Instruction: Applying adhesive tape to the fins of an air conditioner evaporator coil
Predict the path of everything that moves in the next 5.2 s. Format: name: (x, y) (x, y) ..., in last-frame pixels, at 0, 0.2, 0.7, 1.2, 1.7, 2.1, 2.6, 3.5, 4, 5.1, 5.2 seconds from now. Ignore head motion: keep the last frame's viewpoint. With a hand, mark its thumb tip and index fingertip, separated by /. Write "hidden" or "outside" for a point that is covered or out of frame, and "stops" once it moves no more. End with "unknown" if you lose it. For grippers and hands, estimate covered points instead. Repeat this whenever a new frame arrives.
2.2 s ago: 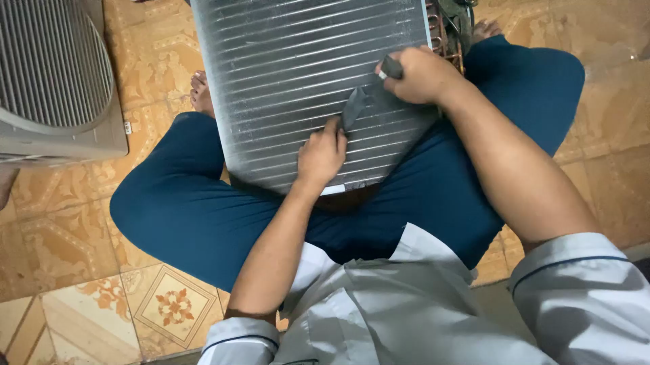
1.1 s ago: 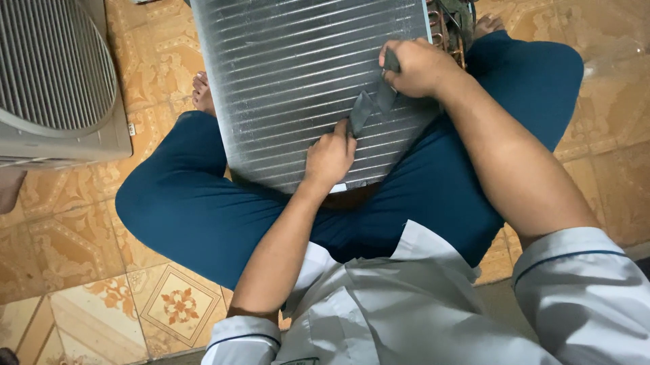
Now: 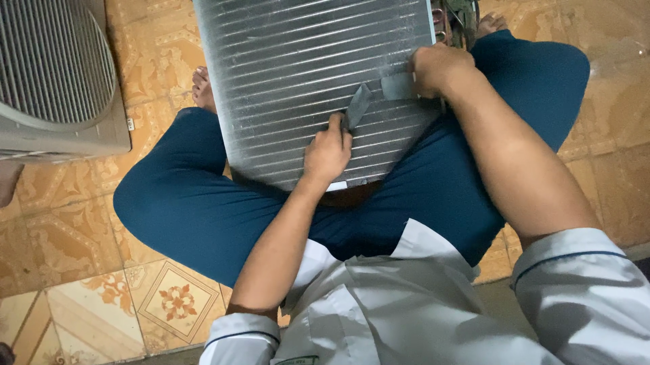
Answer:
flat metal scraper with bare metal handle: (353, 112) (355, 110) (358, 108) (360, 107) (363, 109) stops
wide gray scraper with dark handle: (408, 85) (404, 74) (406, 78) (400, 81) (398, 83) (397, 84) (396, 84) stops
left hand: (345, 134)/(342, 119) (347, 133)/(343, 116) (348, 133)/(345, 110) (351, 135)/(346, 106) (355, 136)/(348, 105) (355, 136)/(347, 105) (356, 136)/(349, 105) (360, 136)/(347, 106) stops
right hand: (430, 87)/(422, 75) (429, 81)/(426, 75) (421, 83)/(427, 73) (419, 88)/(423, 79) (415, 90)/(418, 80) (415, 91)/(416, 85) (411, 92)/(416, 85) (406, 93)/(413, 86) (417, 95)/(415, 90) (407, 95)/(413, 93) (408, 96)/(410, 94)

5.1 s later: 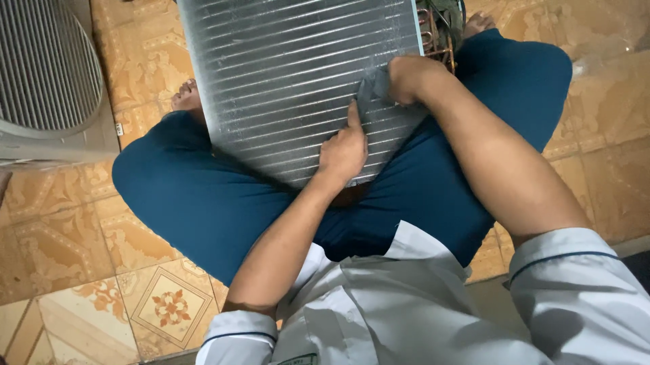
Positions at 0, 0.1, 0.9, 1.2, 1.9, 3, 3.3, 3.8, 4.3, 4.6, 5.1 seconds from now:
right hand: (403, 93)/(409, 91) (404, 94)/(406, 93) (405, 93)/(408, 90) (403, 91)/(408, 87) (394, 95)/(405, 93) (415, 83)/(411, 77) (415, 85)/(405, 73) (407, 85)/(396, 74) (406, 88)/(396, 76) (406, 87)/(406, 83) (396, 85)/(392, 83)

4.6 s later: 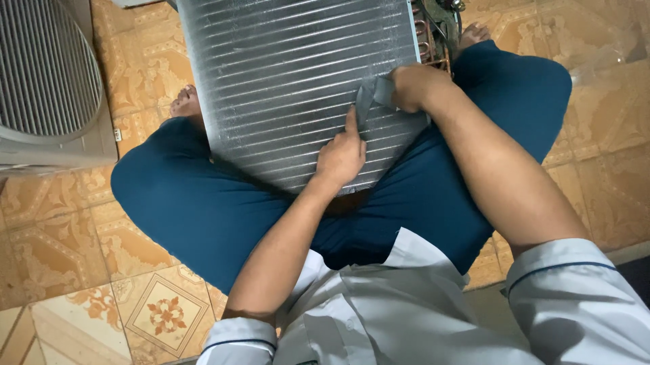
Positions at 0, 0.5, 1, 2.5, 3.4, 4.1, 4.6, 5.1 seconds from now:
left hand: (358, 143)/(346, 108) (356, 139)/(343, 104) (353, 137)/(341, 104) (356, 142)/(342, 109) (356, 139)/(349, 110) (359, 138)/(353, 113) (361, 131)/(358, 117) (369, 132)/(355, 117)
right hand: (405, 97)/(405, 93) (396, 94)/(392, 92) (409, 94)/(406, 94) (402, 99)/(399, 96) (405, 103)/(407, 101) stops

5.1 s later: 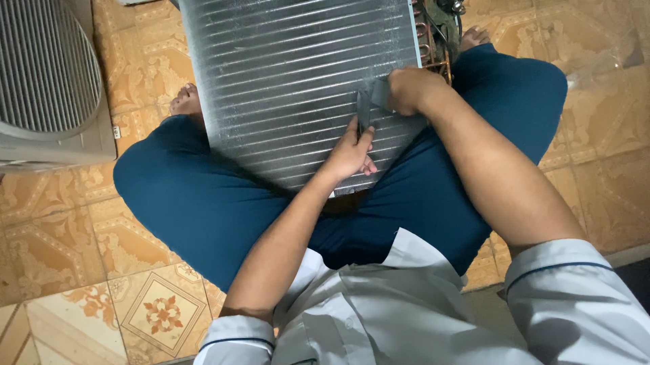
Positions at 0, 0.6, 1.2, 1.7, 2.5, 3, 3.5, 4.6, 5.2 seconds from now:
left hand: (370, 131)/(356, 116) (372, 132)/(361, 118) (368, 130)/(358, 113) (370, 131)/(358, 117) (357, 124)/(354, 104) (362, 131)/(354, 113) stops
right hand: (399, 103)/(406, 100) (398, 102)/(402, 99) (405, 104)/(404, 99) (398, 100)/(405, 96) (403, 92)/(398, 85) (401, 99)/(401, 96) (400, 101)/(403, 97) (400, 96)/(402, 94) (398, 100)/(398, 95)

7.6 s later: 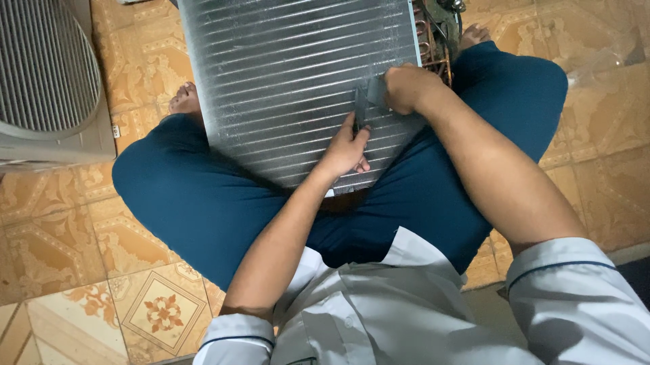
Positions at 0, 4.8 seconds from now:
flat metal scraper with bare metal handle: (361, 112) (340, 138)
wide gray scraper with dark handle: (382, 92) (390, 105)
right hand: (401, 98)/(402, 95) (392, 108)/(401, 100)

